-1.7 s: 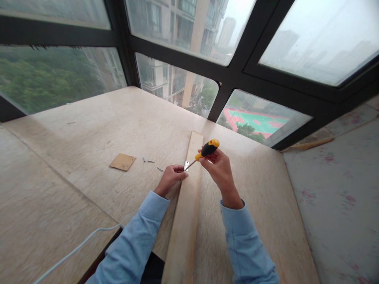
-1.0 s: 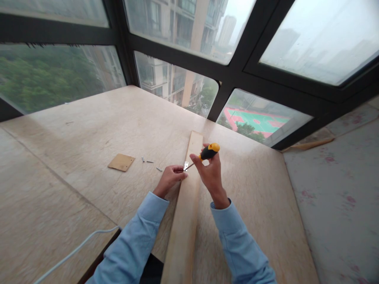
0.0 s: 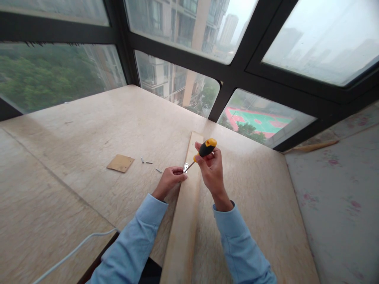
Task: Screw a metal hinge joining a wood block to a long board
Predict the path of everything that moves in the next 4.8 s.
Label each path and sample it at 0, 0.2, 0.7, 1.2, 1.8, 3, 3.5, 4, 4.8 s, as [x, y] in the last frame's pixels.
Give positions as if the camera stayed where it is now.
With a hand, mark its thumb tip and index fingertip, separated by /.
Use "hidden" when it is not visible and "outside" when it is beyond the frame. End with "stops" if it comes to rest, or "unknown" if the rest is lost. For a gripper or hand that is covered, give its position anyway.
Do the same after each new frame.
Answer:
yellow and black screwdriver: [204, 151] [203, 152] [201, 151] [223, 152] [189, 166] [192, 163] stops
left hand: [189, 177]/[187, 171] [189, 177]/[188, 171] [188, 177]/[187, 172] [188, 177]/[187, 171] [188, 176]/[188, 172] [186, 175]/[187, 173] [186, 175]/[187, 172] [183, 170]/[188, 167] [183, 168]/[187, 166]
right hand: [197, 155]/[203, 149] [195, 157]/[204, 151] [192, 158]/[195, 148] [210, 152]/[212, 150] [185, 170]/[188, 172] [191, 169]/[191, 170] [189, 169]/[190, 170] [185, 166]/[188, 168] [185, 167]/[188, 171]

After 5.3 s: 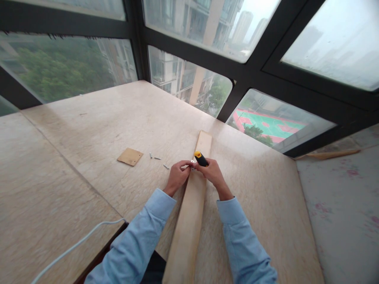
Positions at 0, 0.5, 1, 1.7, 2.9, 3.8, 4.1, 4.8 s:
yellow and black screwdriver: [202, 160] [200, 162] [202, 161] [200, 162] [208, 158] [160, 151] [181, 147] [208, 174]
small metal hinge: [193, 163] [192, 165] [193, 167] [193, 167] [193, 165] [185, 168] [190, 166] [189, 165]
small metal screw: hidden hidden hidden hidden [197, 162] [158, 163] stops
right hand: [194, 164]/[196, 168] [193, 165]/[194, 166] [195, 163]/[197, 166] [193, 163]/[196, 165] [198, 162]/[200, 162] [164, 160]/[164, 160] [177, 155]/[180, 154] [202, 180]/[205, 180]

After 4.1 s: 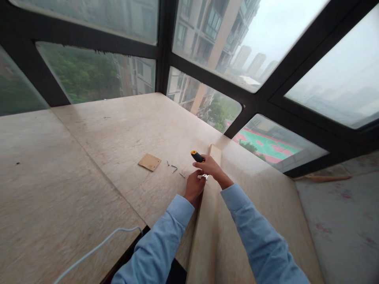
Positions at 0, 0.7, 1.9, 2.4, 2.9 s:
yellow and black screwdriver: [198, 158] [222, 185] [196, 179] [192, 168] [174, 161]
small metal hinge: [204, 176] [203, 175] [181, 165] [160, 169] [161, 170]
long wooden board: [207, 213] [207, 213] [174, 202] [166, 199] [166, 199]
left hand: [203, 177]/[206, 174] [206, 179]/[206, 174] [183, 169]/[182, 170] [160, 173]/[163, 174] [160, 174]/[161, 171]
right hand: [195, 164]/[197, 164] [216, 191]/[218, 191] [189, 178]/[194, 177] [187, 169]/[191, 165] [173, 155]/[176, 153]

